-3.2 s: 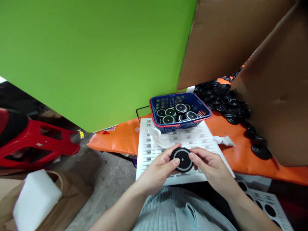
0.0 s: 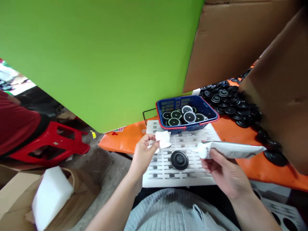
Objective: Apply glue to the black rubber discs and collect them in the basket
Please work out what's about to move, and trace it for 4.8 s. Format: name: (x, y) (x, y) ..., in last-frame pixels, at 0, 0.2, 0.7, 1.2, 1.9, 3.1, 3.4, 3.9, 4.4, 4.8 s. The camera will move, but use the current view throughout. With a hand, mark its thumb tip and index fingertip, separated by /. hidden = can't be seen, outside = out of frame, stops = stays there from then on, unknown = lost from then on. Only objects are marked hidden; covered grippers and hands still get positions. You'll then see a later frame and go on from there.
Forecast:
white glue tube: (231, 151) (201, 148) (192, 150) (208, 152) (232, 154) (253, 169) (245, 180) (245, 192) (245, 198) (250, 197)
crumpled white tissue: (163, 139) (165, 150) (158, 169) (151, 174) (153, 135) (156, 137) stops
black rubber disc: (179, 160) (179, 160) (179, 160) (179, 160) (179, 160) (185, 165) (188, 170) (187, 171) (189, 175) (191, 174)
left hand: (161, 142)/(160, 140) (162, 151)/(163, 145) (155, 180)/(162, 159) (152, 177)/(149, 179) (153, 137)/(153, 141) (191, 165)/(189, 162) (195, 176)/(193, 171) (196, 181)/(195, 177) (198, 181)/(195, 179) (199, 174)/(193, 176)
right hand: (209, 150)/(206, 148) (183, 150)/(182, 150) (174, 157)/(175, 151) unknown

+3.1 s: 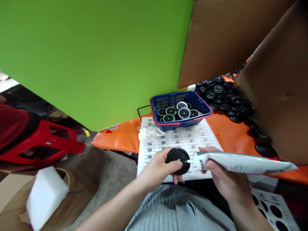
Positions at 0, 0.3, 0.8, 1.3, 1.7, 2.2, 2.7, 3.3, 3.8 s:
white glue tube: (243, 164) (235, 175) (234, 186) (234, 192) (239, 191) (239, 191) (241, 194) (241, 195) (239, 197)
black rubber disc: (178, 161) (181, 167) (180, 167) (182, 171) stops
left hand: (183, 162)/(182, 158) (187, 172)/(185, 167) (188, 177)/(187, 173) (190, 177)/(187, 175) (191, 170)/(185, 172) (194, 171)/(189, 170) (192, 170)/(190, 164) (189, 173)/(185, 164) (188, 170)/(188, 162)
right hand: (208, 162)/(202, 151) (194, 165)/(191, 155) (192, 171)/(190, 160) (195, 173)/(201, 182) (198, 168)/(201, 177) (201, 167)/(201, 176) (202, 168)/(201, 175) (203, 171)/(204, 179) (204, 172)/(204, 179)

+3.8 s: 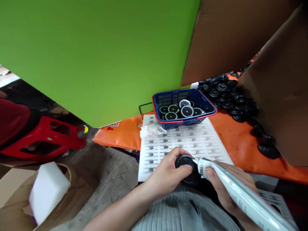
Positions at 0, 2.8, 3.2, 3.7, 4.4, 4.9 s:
white glue tube: (246, 197) (230, 137) stops
black rubber disc: (187, 169) (169, 148) (181, 151) (184, 155) (187, 159) (182, 108)
thin silver ring: hidden hidden (205, 121) (183, 152) (187, 158) (182, 108)
left hand: (192, 169)/(191, 160) (172, 144)/(173, 140) (173, 138)/(185, 143) (176, 143)/(186, 145) (187, 158)/(195, 156) (184, 149)/(182, 134)
right hand: (208, 171)/(208, 178) (229, 133)/(225, 145) (205, 129)/(207, 129) (203, 162)/(192, 157) (192, 152)/(188, 153) (185, 102)/(184, 103)

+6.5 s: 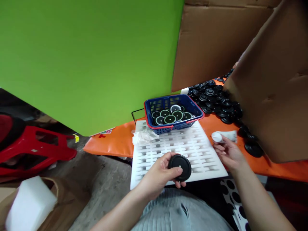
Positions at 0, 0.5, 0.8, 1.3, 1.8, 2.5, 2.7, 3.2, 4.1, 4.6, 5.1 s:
white glue tube: (224, 136) (233, 176) (224, 175) (228, 189) (230, 189) (230, 192) (230, 193) (229, 196) (224, 196) (222, 196) (220, 196)
left hand: (186, 169)/(183, 159) (189, 175)/(191, 164) (187, 176)/(190, 167) (186, 179)/(193, 170) (189, 172)/(189, 170) (187, 174)/(182, 167) (187, 174)/(187, 164) (186, 174)/(185, 164) (185, 174)/(181, 164) stops
right hand: (220, 135)/(221, 139) (198, 171)/(194, 162) (194, 171)/(190, 164) (192, 176)/(198, 184) (196, 170)/(203, 182) (199, 169)/(200, 180) (198, 171)/(201, 182) (200, 173)/(201, 181) (201, 176)/(201, 184) stops

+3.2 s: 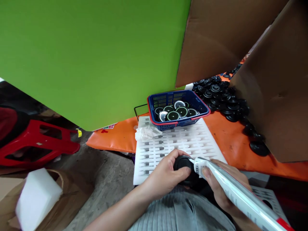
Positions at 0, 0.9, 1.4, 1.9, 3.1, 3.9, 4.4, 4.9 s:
white glue tube: (241, 196) (237, 196) (235, 196) (233, 196) (224, 136) (221, 137) stops
black rubber disc: (186, 169) (185, 169) (184, 169) (184, 169) (164, 150) (163, 153) (176, 158) (180, 161)
left hand: (191, 171)/(189, 161) (189, 171)/(185, 161) (188, 170)/(186, 161) (189, 171)/(185, 160) (168, 146)/(166, 142) (156, 143)/(166, 143) (169, 147)/(178, 148) (180, 162)/(185, 149)
right hand: (205, 171)/(207, 179) (206, 174)/(207, 182) (207, 175)/(207, 182) (207, 175)/(208, 184) (219, 131)/(221, 140) (186, 165)/(183, 169) (192, 169)/(179, 161) (187, 158)/(181, 152)

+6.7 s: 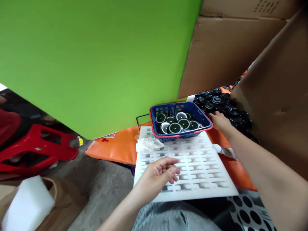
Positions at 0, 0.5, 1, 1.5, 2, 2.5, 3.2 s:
white glue tube: (225, 151) (225, 151) (224, 147) (258, 180) (238, 201) (235, 206) (243, 213)
black rubber disc: hidden (200, 176) (186, 182) (185, 186) (183, 189) (182, 189) (184, 191)
left hand: (177, 168)/(179, 163) (204, 180)/(203, 168) (188, 184)/(187, 177) (189, 188)/(189, 181) (188, 194)/(191, 187) (189, 195)/(191, 190) (190, 188)/(188, 189)
right hand: (208, 115)/(209, 112) (208, 170)/(207, 161) (225, 147)/(228, 153) (231, 180)/(225, 171) (201, 192)/(199, 189) (199, 193)/(200, 197) (203, 191)/(207, 200)

